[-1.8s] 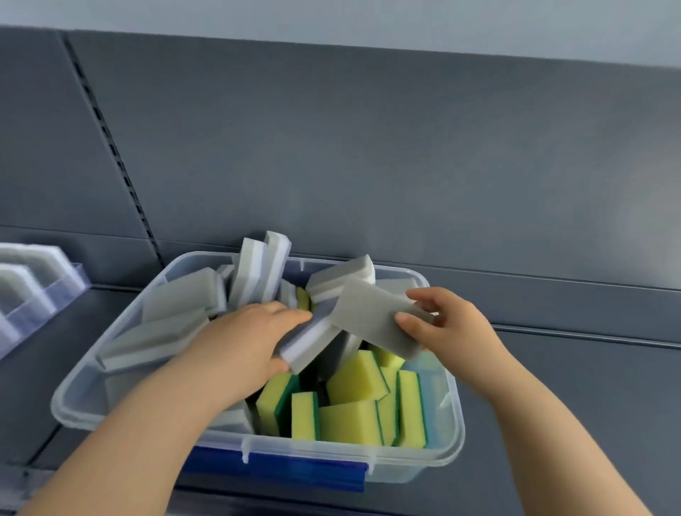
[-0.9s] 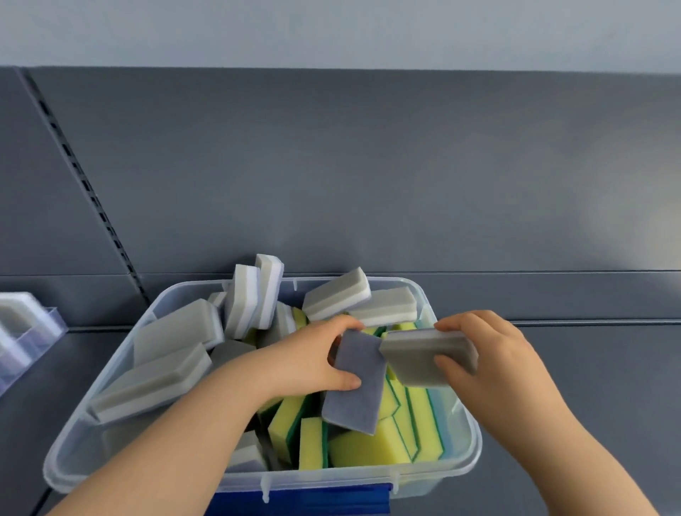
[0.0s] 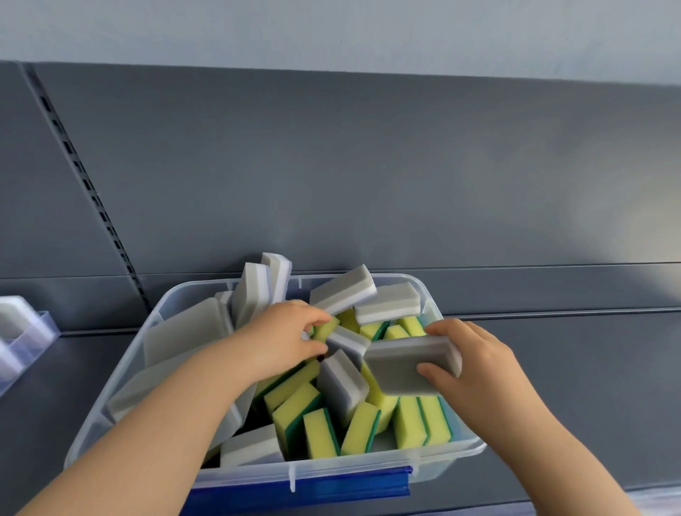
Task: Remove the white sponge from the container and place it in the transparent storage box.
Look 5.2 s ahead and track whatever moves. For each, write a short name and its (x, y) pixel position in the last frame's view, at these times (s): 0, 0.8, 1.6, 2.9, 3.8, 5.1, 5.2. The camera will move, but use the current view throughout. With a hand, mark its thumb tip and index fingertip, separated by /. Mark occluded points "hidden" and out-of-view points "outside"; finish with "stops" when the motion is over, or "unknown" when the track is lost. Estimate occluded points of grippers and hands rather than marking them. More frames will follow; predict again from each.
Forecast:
white-grey sponge: (410, 365) (406, 367) (391, 357) (407, 334) (252, 396) outside outside
white-grey sponge: (343, 384) (346, 392) (312, 363) (327, 346) (113, 437) outside outside
left hand: (328, 343)/(336, 312) (358, 404)/(364, 369) (304, 377)/(301, 372) (337, 339)/(341, 300) (136, 465)/(114, 395) outside outside
right hand: (420, 356)/(420, 319) (420, 358)/(417, 325) (407, 355)/(401, 312) (423, 331)/(423, 285) (254, 419)/(240, 348) outside outside

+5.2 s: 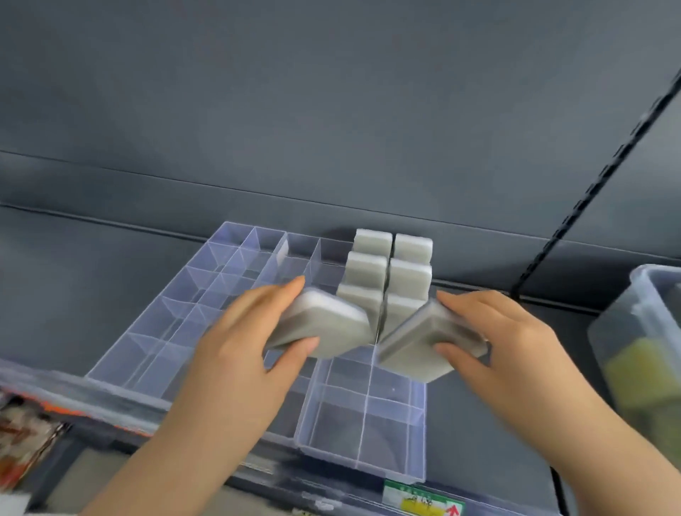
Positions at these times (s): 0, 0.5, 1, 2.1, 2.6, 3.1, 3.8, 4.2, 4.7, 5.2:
white-grey sponge: (428, 340) (401, 356) (394, 371) (397, 368) (402, 372) stops
white-grey sponge: (321, 325) (303, 310) (332, 330) (354, 358) (348, 355) stops
left hand: (317, 338)/(309, 280) (288, 319)/(298, 267) (318, 339)/(334, 281) (370, 357)/(386, 308) (340, 407)/(357, 369) outside unknown
right hand: (438, 350)/(433, 297) (400, 350)/(408, 305) (393, 360)/(393, 317) (391, 362)/(395, 311) (411, 403)/(432, 341) outside unknown

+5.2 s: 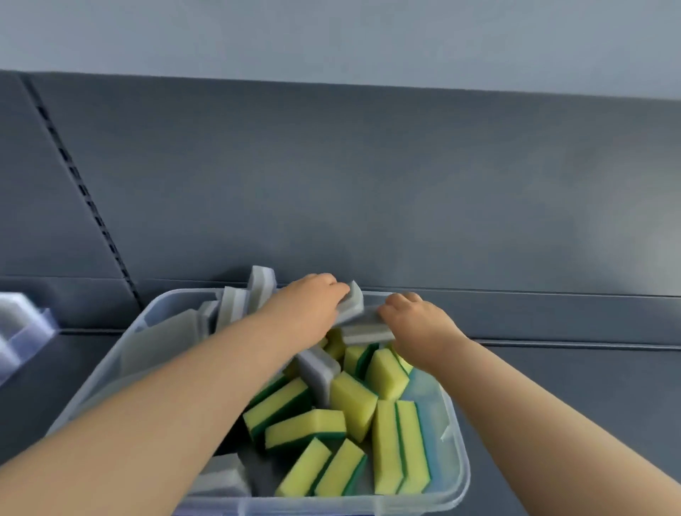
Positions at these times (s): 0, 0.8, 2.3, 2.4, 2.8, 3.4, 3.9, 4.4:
white-grey sponge: (349, 302) (329, 305) (253, 332) (243, 319) (201, 334) (17, 501) outside outside
white-grey sponge: (367, 330) (377, 327) (315, 325) (318, 331) (347, 338) (193, 435) outside outside
left hand: (333, 303)/(344, 287) (357, 300)/(338, 251) (240, 306)/(244, 280) (225, 295)/(229, 267) (190, 321)/(175, 267) outside unknown
right hand: (401, 331)/(386, 313) (418, 323)/(383, 307) (336, 338)/(343, 304) (345, 343)/(350, 308) (378, 352)/(374, 313) (236, 418)/(224, 364) outside outside

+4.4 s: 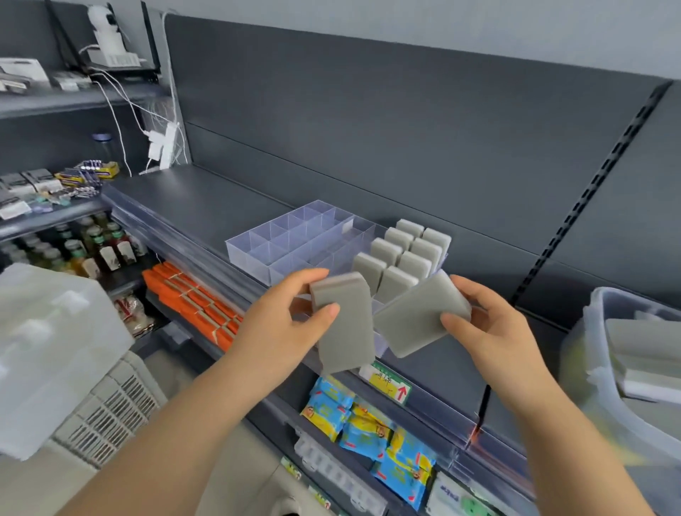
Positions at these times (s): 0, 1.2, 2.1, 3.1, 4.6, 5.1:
white-grey sponge: (344, 322) (352, 267) (350, 294) hidden hidden hidden
white-grey sponge: (421, 314) (384, 290) (380, 307) (386, 313) stops
white-grey sponge: (644, 338) (644, 338) (644, 338) (644, 338) (644, 338) outside
left hand: (337, 307)/(334, 272) (345, 261)/(357, 234) (344, 292)/(353, 270) (375, 291)/(397, 285) outside outside
right hand: (443, 316)/(444, 278) (389, 302)/(394, 272) (381, 322)/(381, 291) (388, 334)/(421, 297) outside outside

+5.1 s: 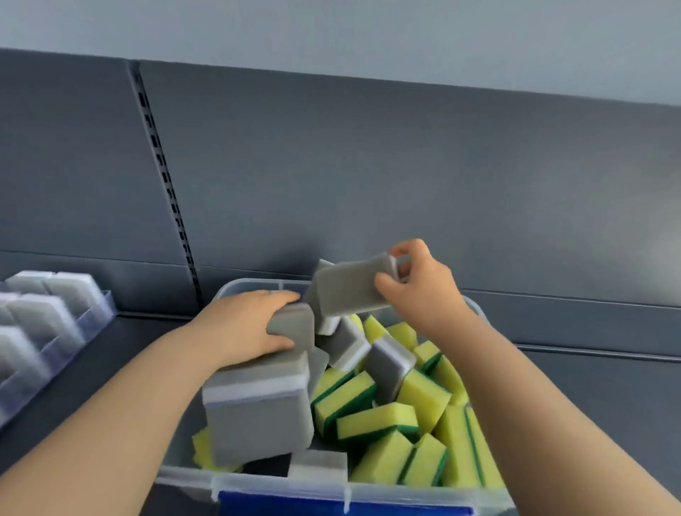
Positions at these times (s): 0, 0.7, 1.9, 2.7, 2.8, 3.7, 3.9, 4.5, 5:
white-grey sponge: (289, 328) (390, 311) (303, 315) outside outside outside outside outside outside
white-grey sponge: (355, 285) (438, 330) (393, 332) outside outside outside outside outside outside
left hand: (299, 333)/(304, 281) (391, 290)/(371, 270) (325, 310)/(321, 257) outside outside outside outside outside outside
right hand: (381, 271)/(389, 252) (444, 315)/(443, 281) (408, 327)/(416, 290) outside outside outside outside outside outside

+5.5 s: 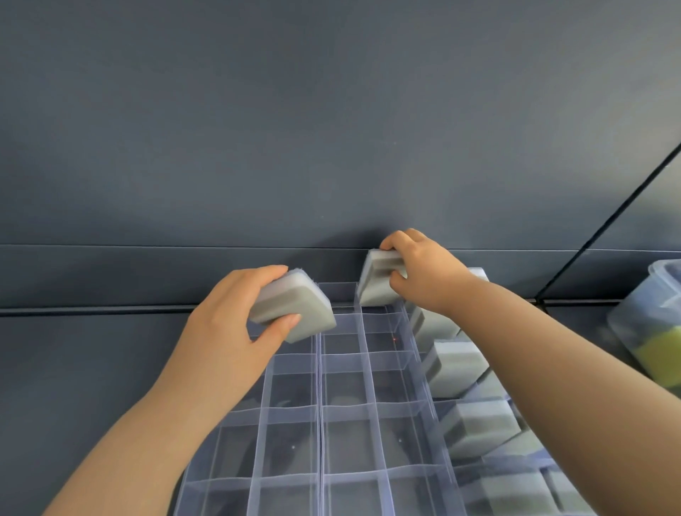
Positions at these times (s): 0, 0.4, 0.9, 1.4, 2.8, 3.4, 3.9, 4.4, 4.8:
white-grey sponge: (295, 305) (303, 306) (328, 273) (345, 274) (347, 288) (344, 289) (344, 289) (344, 289) hidden
left hand: (291, 319)/(288, 271) (302, 319)/(301, 272) (325, 282)/(329, 240) (345, 275)/(347, 248) (353, 274)/(353, 272) (418, 429)/(390, 387) outside outside outside
right hand: (394, 267)/(382, 243) (397, 270)/(386, 250) (396, 279)/(379, 269) (391, 287)/(383, 276) (408, 281)/(402, 257) (474, 387)/(458, 327) outside outside outside

